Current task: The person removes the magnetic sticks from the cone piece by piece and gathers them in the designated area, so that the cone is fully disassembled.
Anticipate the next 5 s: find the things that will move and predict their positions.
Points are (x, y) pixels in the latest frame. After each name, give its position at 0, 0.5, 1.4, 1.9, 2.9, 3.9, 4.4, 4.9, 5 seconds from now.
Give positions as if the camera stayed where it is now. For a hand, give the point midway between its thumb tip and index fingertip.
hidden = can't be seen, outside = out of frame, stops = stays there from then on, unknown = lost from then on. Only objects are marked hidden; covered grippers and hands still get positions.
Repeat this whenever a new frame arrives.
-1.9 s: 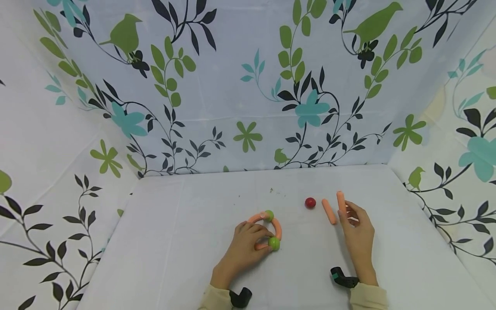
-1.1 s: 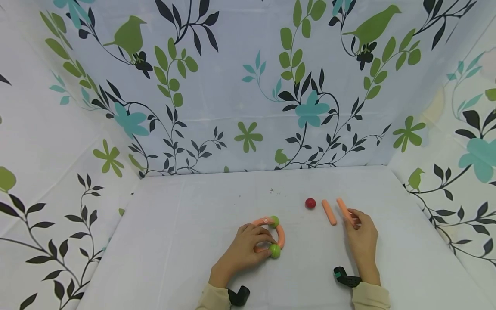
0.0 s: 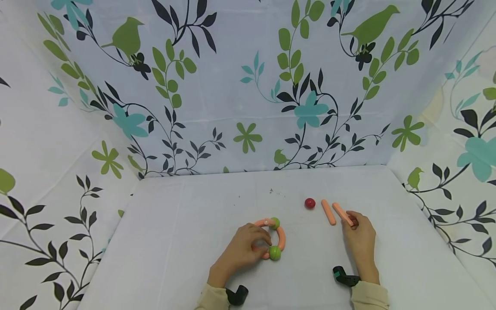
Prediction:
straight orange magnetic stick: (269, 222) (269, 223) (269, 224) (270, 228) (274, 233) (279, 232) (281, 233) (283, 230) (284, 228)
green magnetic ball: (275, 253) (275, 253) (277, 254) (283, 255) (290, 256) hidden hidden hidden hidden
green magnetic ball: hidden (252, 237) (252, 240) (253, 248) (261, 258) (270, 262) stops
curved orange magnetic stick: (265, 256) (259, 253) (259, 255) (266, 261) (277, 267) (286, 265) stops
curved orange magnetic stick: (260, 223) (260, 223) (259, 225) (260, 230) (260, 241) (263, 247) stops
left hand: (265, 246) (253, 230) (251, 230) (255, 232) (259, 229) (267, 228) stops
right hand: (340, 216) (342, 215) (321, 208) (289, 220) (268, 233) (271, 235) (272, 235) (275, 233) (277, 233)

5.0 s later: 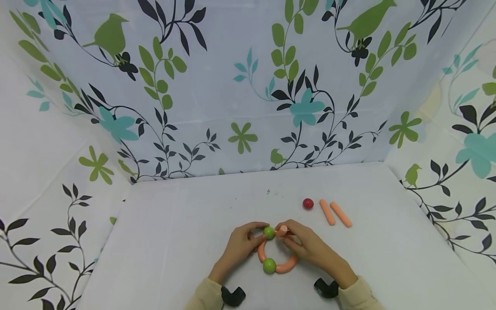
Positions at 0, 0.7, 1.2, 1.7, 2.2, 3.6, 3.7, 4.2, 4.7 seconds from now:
straight orange magnetic stick: (282, 231) (307, 211) (330, 198) (352, 198) (353, 206) (351, 210) stops
right hand: (275, 236) (301, 216) (326, 199) (349, 198) (349, 206) (347, 203) (345, 203) (314, 210) (280, 231)

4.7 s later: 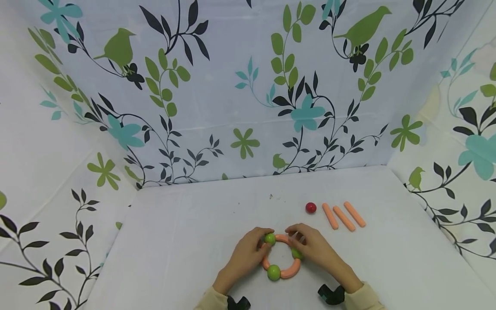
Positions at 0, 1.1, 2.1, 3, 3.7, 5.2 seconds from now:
green magnetic ball: (270, 239) (272, 246) (269, 242) (269, 243) (268, 243) (255, 234)
green magnetic ball: (298, 252) hidden (301, 258) (300, 259) (299, 260) (284, 248)
green magnetic ball: (274, 273) (278, 282) (274, 277) hidden (276, 278) (261, 266)
curved orange magnetic stick: (284, 239) (285, 242) (291, 241) (293, 240) (296, 239) (314, 230)
curved orange magnetic stick: (291, 271) (295, 281) (292, 277) (293, 277) (292, 278) (276, 265)
curved orange magnetic stick: (265, 259) (267, 267) (264, 263) hidden (262, 251) (250, 241)
left hand: (268, 237) (272, 245) (269, 240) (281, 272) (279, 281) (265, 267)
right hand: (283, 235) (275, 239) (285, 238) (294, 251) (295, 252) (308, 239)

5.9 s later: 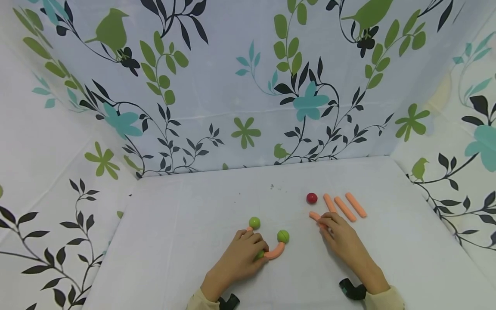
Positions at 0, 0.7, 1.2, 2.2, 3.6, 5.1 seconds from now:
green magnetic ball: (283, 236) (282, 237) (284, 239) (282, 239) (286, 232) (273, 202)
green magnetic ball: (260, 254) (259, 254) (260, 254) (260, 254) (255, 252) (249, 252)
left hand: (265, 255) (263, 255) (264, 257) (265, 256) (258, 256) (246, 245)
right hand: (315, 225) (312, 226) (297, 233) (274, 240) (279, 233) (269, 202)

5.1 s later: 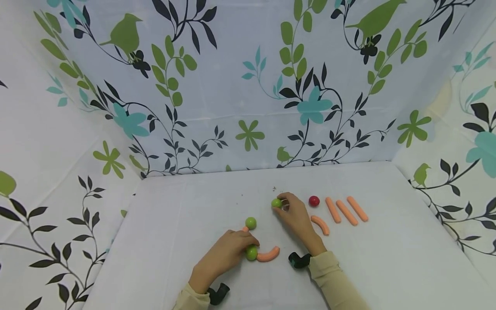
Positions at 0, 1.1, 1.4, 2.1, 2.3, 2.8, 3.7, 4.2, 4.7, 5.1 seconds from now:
green magnetic ball: (251, 223) (238, 225) (238, 226) (237, 225) (235, 225) stops
green magnetic ball: (277, 203) (275, 206) (275, 210) (275, 210) (275, 210) (275, 210) (275, 210) (279, 209) (286, 207) (292, 206)
curved orange magnetic stick: (269, 256) (270, 239) (270, 240) (268, 240) (267, 242) (267, 242) (268, 223) (273, 217) (280, 213) (286, 212)
curved orange magnetic stick: (245, 230) hidden hidden (246, 247) stops
right hand: (271, 203) (276, 205) (274, 213) (260, 239) (260, 243) (262, 242) (270, 227) (272, 221) (280, 218) (286, 217)

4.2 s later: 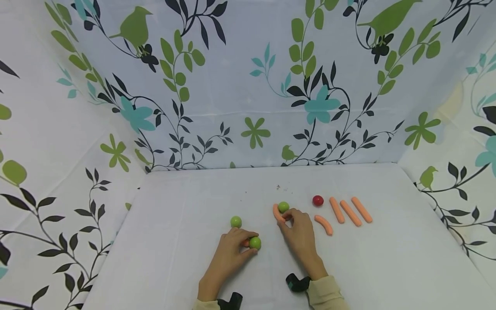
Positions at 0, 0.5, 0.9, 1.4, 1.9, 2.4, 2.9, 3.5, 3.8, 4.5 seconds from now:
green magnetic ball: (236, 222) (236, 222) (236, 222) (236, 222) (236, 222) (237, 221) (247, 221) (264, 224) (269, 226) (270, 230)
green magnetic ball: (284, 208) (291, 206) (296, 205) (304, 203) (309, 202) stops
green magnetic ball: (255, 243) (255, 243) (256, 243) (256, 243) (256, 242) (256, 241) (258, 248) (261, 255) (264, 257) (266, 263)
curved orange magnetic stick: (277, 215) (284, 212) (290, 210) (297, 209) stops
curved orange magnetic stick: (246, 244) (246, 244) (246, 243) hidden hidden hidden hidden hidden hidden (261, 249)
left hand: (254, 242) (254, 243) (254, 243) (254, 243) (254, 243) (255, 241) (256, 248) (260, 254) (263, 256) (261, 240)
right hand: (276, 219) (284, 217) (290, 215) (295, 214) (296, 215) (295, 213) (279, 220) (269, 225) (269, 227) (266, 231)

